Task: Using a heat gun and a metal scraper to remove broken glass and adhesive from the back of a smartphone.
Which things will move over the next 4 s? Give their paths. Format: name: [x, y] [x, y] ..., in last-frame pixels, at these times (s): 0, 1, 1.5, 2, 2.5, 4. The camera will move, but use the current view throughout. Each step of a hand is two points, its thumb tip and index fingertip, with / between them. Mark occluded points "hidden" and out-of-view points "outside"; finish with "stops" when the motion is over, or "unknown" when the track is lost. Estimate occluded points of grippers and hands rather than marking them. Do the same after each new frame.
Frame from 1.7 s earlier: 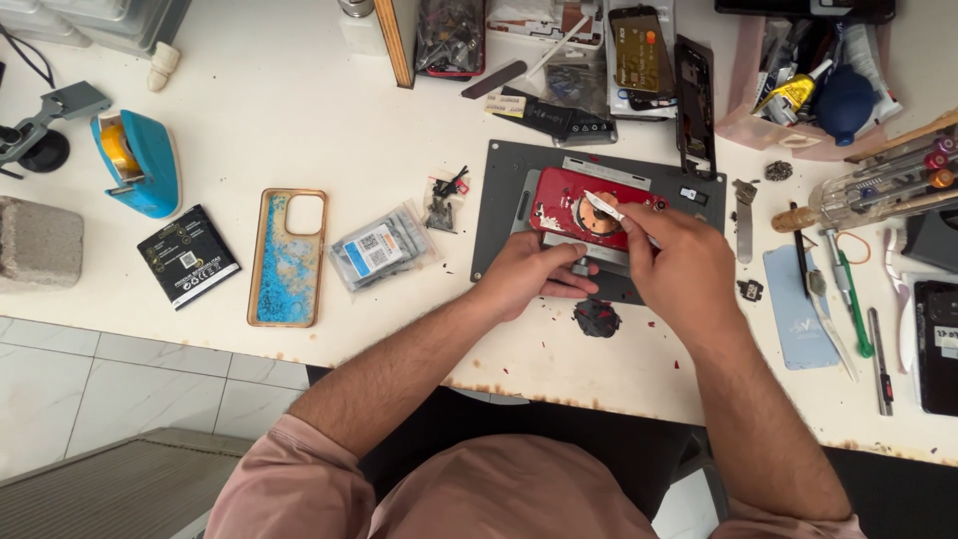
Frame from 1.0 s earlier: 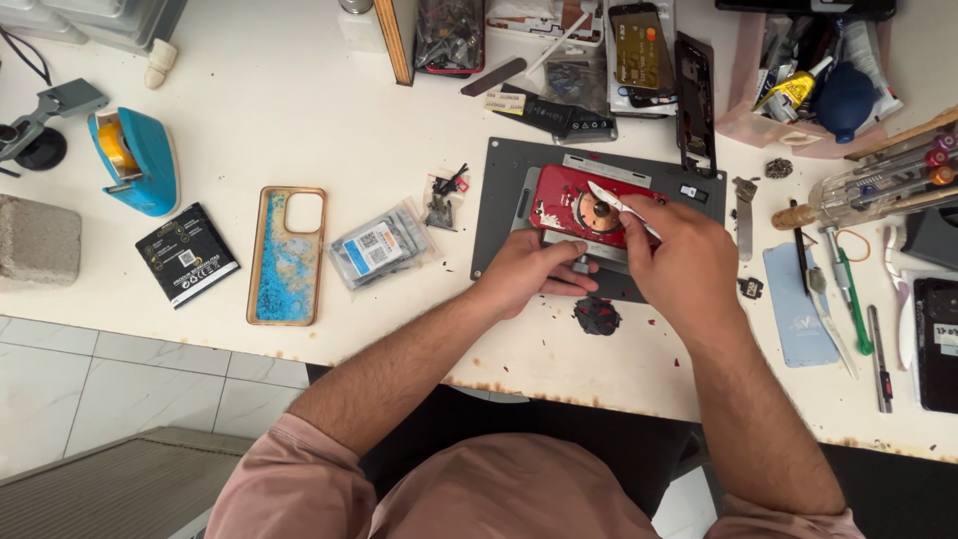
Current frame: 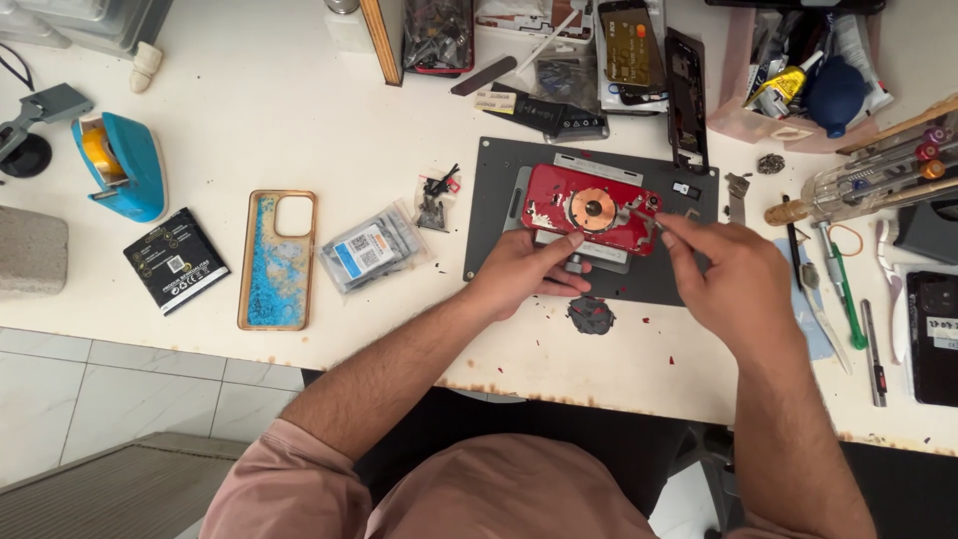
right hand: [673, 238]/[663, 218] [662, 239]/[657, 223] [664, 237]/[661, 225] [665, 236]/[662, 226] [667, 237]/[662, 228] [670, 234]/[665, 251]

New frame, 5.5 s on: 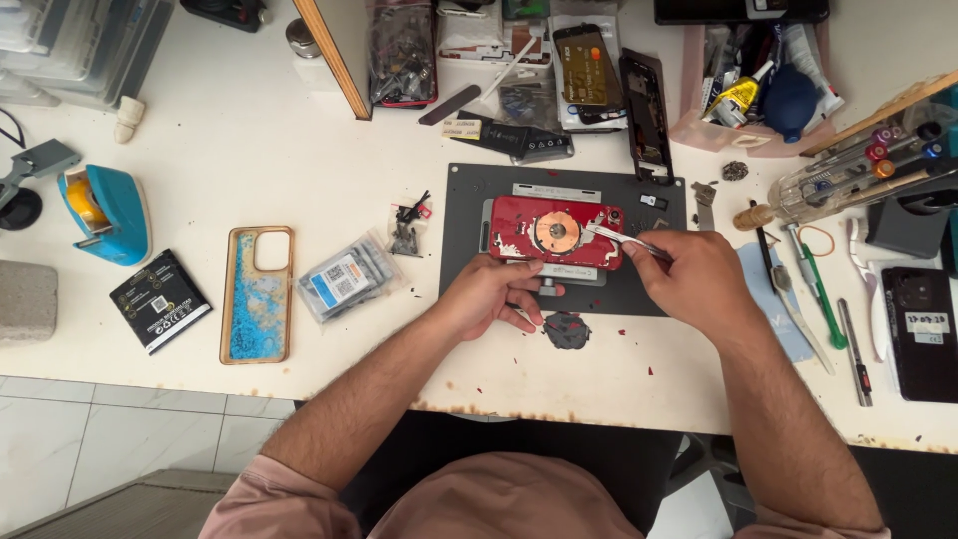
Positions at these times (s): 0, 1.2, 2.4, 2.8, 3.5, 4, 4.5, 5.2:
metal scraper knife: [624, 240] [620, 238] [625, 242] [624, 242] [621, 237] [637, 233] [681, 233] [670, 239]
left hand: [548, 262]/[543, 280] [545, 264]/[547, 280] [550, 261]/[545, 282] [549, 260]/[545, 279] [549, 261]/[543, 275] [540, 268]/[523, 293] [486, 233]/[472, 222] [503, 278]/[504, 281]
right hand: [635, 246]/[635, 252] [635, 246]/[635, 248] [632, 248]/[633, 247] [633, 250]/[632, 254] [634, 250]/[639, 240] [644, 250]/[653, 242] [691, 255]/[681, 249] [684, 260]/[677, 256]

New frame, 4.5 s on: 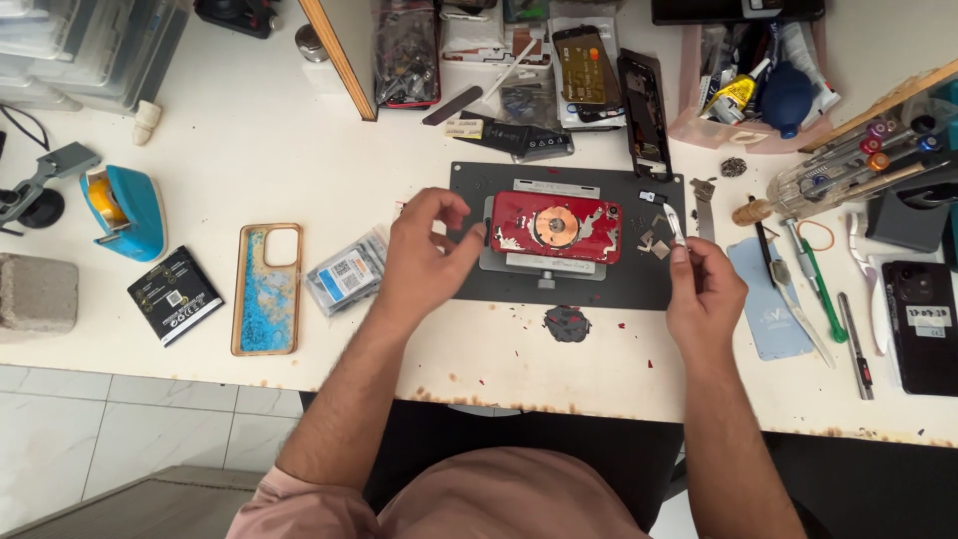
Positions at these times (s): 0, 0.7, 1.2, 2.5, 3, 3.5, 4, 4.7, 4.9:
metal scraper knife: [675, 228] [665, 233] [645, 168] [622, 212] [568, 280] stops
left hand: [482, 228]/[468, 217] [500, 272]/[502, 276] [516, 267]/[527, 269] [518, 220]/[508, 204] [521, 228]/[511, 202] [520, 229]/[511, 192] stops
right hand: [686, 248]/[676, 243] [679, 253]/[672, 250] [619, 162]/[624, 156] [627, 226]/[624, 217] [595, 301]/[582, 286] [597, 303]/[584, 286] stops

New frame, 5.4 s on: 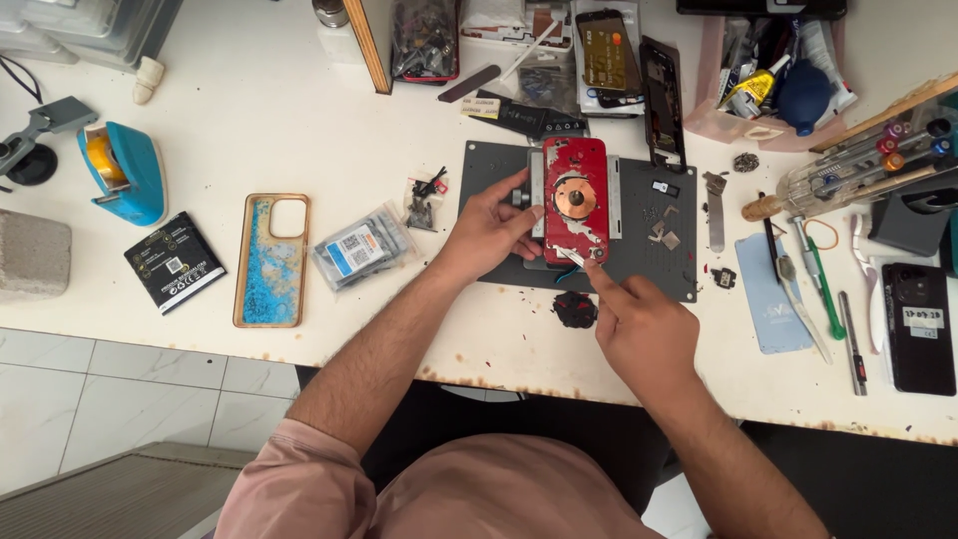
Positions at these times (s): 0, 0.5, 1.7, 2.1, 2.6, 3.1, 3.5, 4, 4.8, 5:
right hand: [612, 290]/[588, 269] [610, 287]/[593, 272] [610, 293]/[590, 271] [610, 297]/[586, 274] [608, 301]/[589, 276] [602, 291]/[578, 276] [610, 299]/[592, 278] [606, 305]/[580, 273] [599, 303]/[574, 268] [595, 306]/[572, 271]

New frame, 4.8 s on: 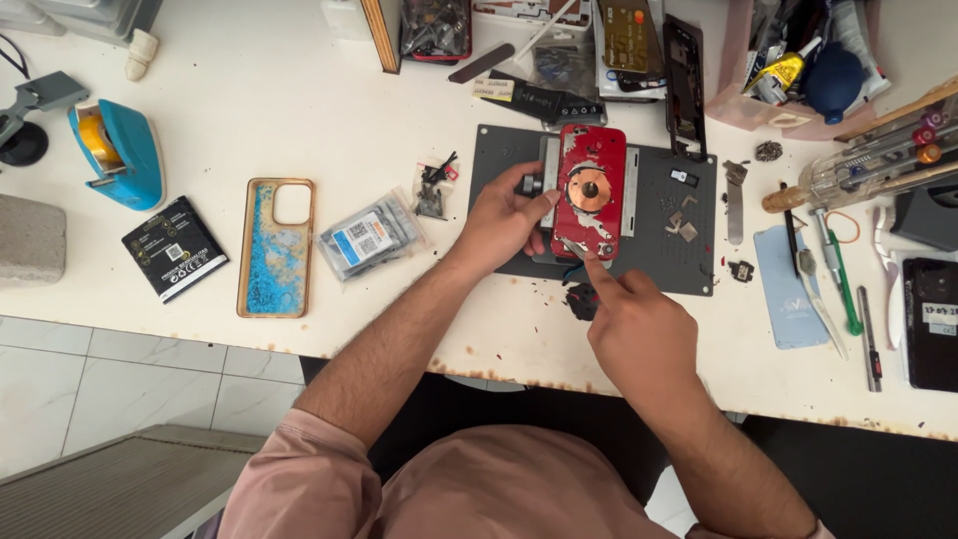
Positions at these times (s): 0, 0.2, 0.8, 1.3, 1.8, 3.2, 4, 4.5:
right hand: [616, 298]/[591, 261] [611, 300]/[589, 264] [611, 296]/[587, 261] [604, 290]/[594, 262] [598, 286]/[610, 275] [599, 284]/[601, 263] [598, 286]/[606, 278] [598, 282]/[605, 295]

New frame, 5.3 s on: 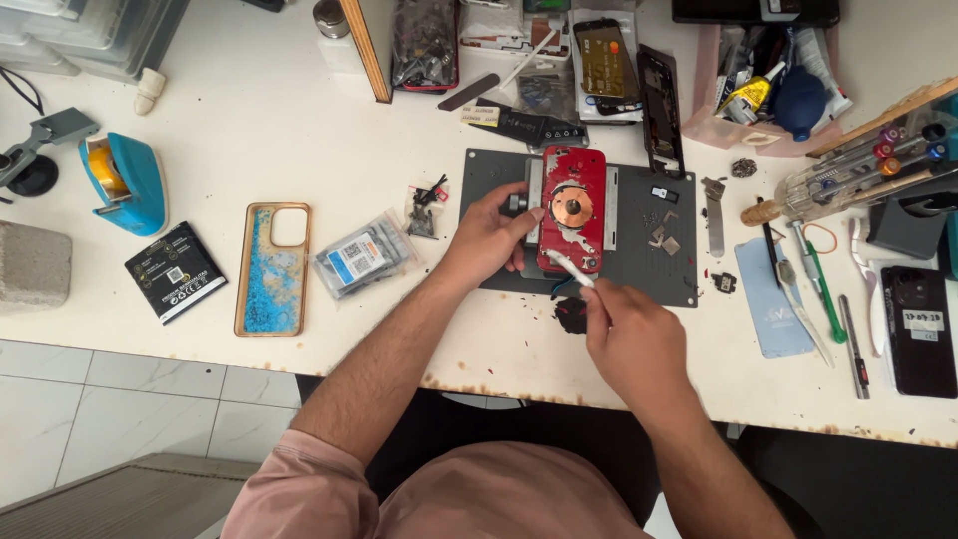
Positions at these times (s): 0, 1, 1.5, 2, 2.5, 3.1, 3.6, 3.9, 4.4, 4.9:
metal scraper knife: [575, 271] [601, 290] [602, 278] [567, 266] [561, 265] [562, 265] [562, 268] [560, 265] [563, 266] [568, 267]
left hand: [539, 213]/[531, 194] [538, 209]/[529, 194] [537, 208]/[528, 194] [535, 208]/[530, 195] [536, 209]/[531, 197] [524, 306]/[534, 286] [531, 187]/[533, 195] [538, 203]/[531, 203] stops
right hand: [587, 295]/[595, 288] [619, 308]/[620, 298] [620, 295]/[619, 287] [591, 291]/[579, 274] [594, 298]/[575, 274] [596, 300]/[576, 271] [589, 300]/[574, 279] [593, 301]/[572, 279] [594, 298]/[572, 277] [595, 297]/[580, 277]

